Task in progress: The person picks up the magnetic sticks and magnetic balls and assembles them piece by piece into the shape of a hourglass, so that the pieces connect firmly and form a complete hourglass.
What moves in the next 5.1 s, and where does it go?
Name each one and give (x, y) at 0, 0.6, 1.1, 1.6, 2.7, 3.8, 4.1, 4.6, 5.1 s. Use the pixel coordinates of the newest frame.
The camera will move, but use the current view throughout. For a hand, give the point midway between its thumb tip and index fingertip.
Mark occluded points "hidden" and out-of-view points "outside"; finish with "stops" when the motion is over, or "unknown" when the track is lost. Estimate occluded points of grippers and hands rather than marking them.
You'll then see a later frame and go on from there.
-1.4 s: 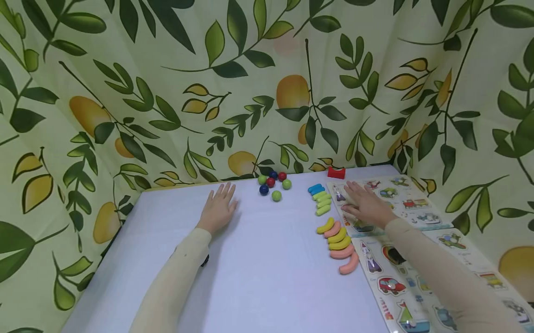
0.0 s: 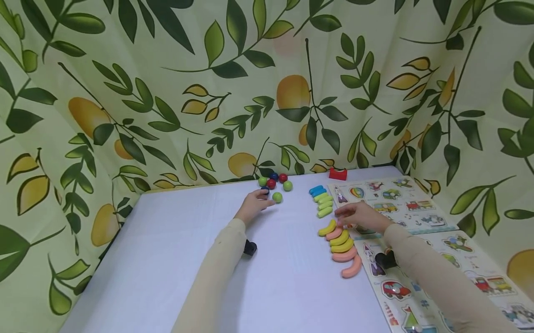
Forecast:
green magnetic ball: (278, 197) (278, 197) (279, 199) (265, 219) (260, 223) (256, 219) (253, 218) stops
yellow curved magnetic stick: (329, 228) (328, 229) (325, 229) (319, 230) (274, 231) (271, 225) stops
left hand: (274, 197) (279, 195) (283, 198) (269, 220) (263, 222) (261, 221) (258, 220) stops
right hand: (338, 219) (334, 222) (331, 224) (327, 229) (283, 228) (282, 222) (291, 205) (293, 186) (291, 184)

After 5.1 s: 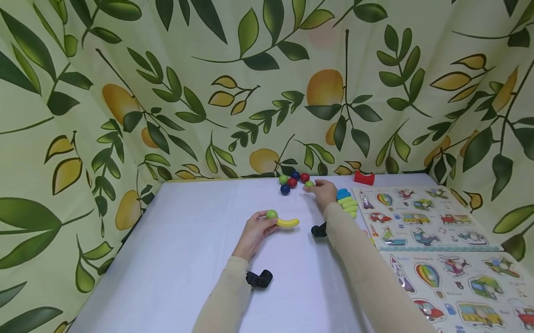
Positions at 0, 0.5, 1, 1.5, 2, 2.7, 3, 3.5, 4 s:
green magnetic ball: (310, 186) (309, 186) (313, 202) (309, 224) (303, 229) (300, 230) stops
right hand: (314, 185) (313, 185) (316, 202) (311, 225) (305, 230) (301, 231) (300, 232) (304, 228) (340, 226)

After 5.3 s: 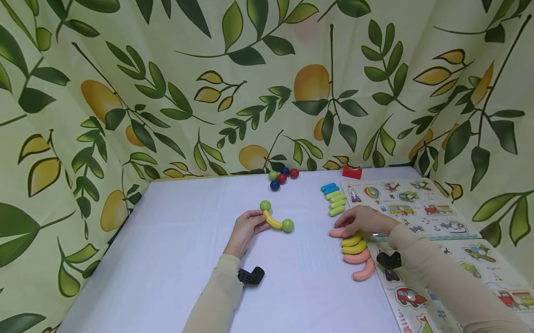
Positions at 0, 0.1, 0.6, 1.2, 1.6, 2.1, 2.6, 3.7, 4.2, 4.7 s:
green magnetic ball: (288, 226) (288, 226) (288, 226) (287, 226) (287, 226) (279, 226) (277, 226) stops
pink curved magnetic stick: (339, 232) (337, 232) (317, 230) (305, 227) (302, 228) (294, 230) (292, 231) (292, 236) stops
dark blue magnetic ball: (275, 185) (275, 185) (275, 185) (275, 185) (275, 185) (275, 185) (275, 185) (274, 185) (277, 192) (298, 205)
right hand: (341, 234) (338, 234) (319, 232) (307, 227) (304, 228) (296, 231) (294, 233) (276, 185) (279, 193) (302, 205)

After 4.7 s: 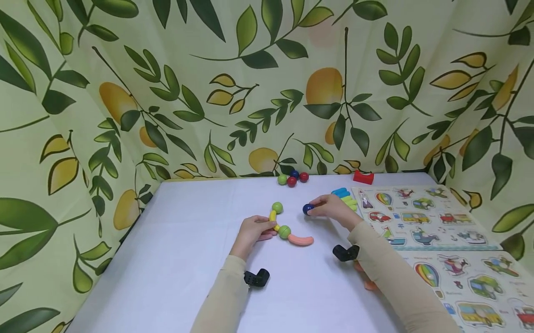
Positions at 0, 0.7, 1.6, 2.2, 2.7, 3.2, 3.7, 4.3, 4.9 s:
dark blue magnetic ball: (308, 209) (321, 224) (318, 229) (318, 232) (319, 233) (319, 233) (319, 233) (310, 237) (309, 237)
yellow curved magnetic stick: hidden hidden hidden hidden (364, 247) (359, 248) (355, 244) (345, 237) (329, 227)
left hand: (275, 223) (299, 230) (303, 243) (294, 220) (273, 219) (276, 221) (278, 221) (271, 223) (270, 222)
right hand: (311, 209) (324, 224) (322, 230) (323, 230) (355, 230) (365, 243) (356, 245) (349, 242) (331, 226)

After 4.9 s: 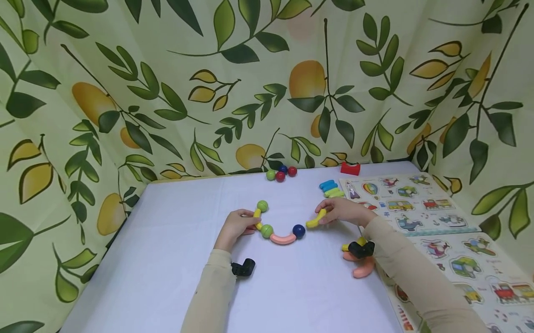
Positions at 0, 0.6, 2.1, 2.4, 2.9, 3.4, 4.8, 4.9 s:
green magnetic ball: (263, 206) (263, 205) (273, 208) (275, 210) (278, 212) (280, 210) stops
yellow curved magnetic stick: (257, 220) (257, 220) (260, 217) (262, 218) (265, 218) (267, 217) stops
yellow curved magnetic stick: (317, 220) (317, 220) (298, 215) (294, 217) (293, 218) (294, 215) stops
short light green magnetic stick: (336, 207) (336, 207) (336, 207) (336, 207) (336, 207) (336, 207) (327, 215) (326, 215)
right hand: (319, 219) (321, 217) (299, 213) (295, 214) (294, 216) (298, 218) (329, 215) (328, 216)

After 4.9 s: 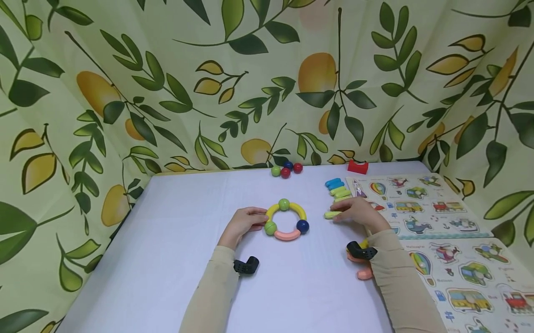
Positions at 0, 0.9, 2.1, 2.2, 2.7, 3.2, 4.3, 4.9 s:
short light green magnetic stick: (332, 215) (292, 198) (284, 201) (283, 200) stops
short light green magnetic stick: (343, 200) (343, 200) (343, 200) (343, 200) (342, 200) (341, 200) (337, 202) (332, 206)
right hand: (334, 216) (295, 199) (305, 217) (306, 220) (314, 209) (343, 199) (343, 205) (338, 209)

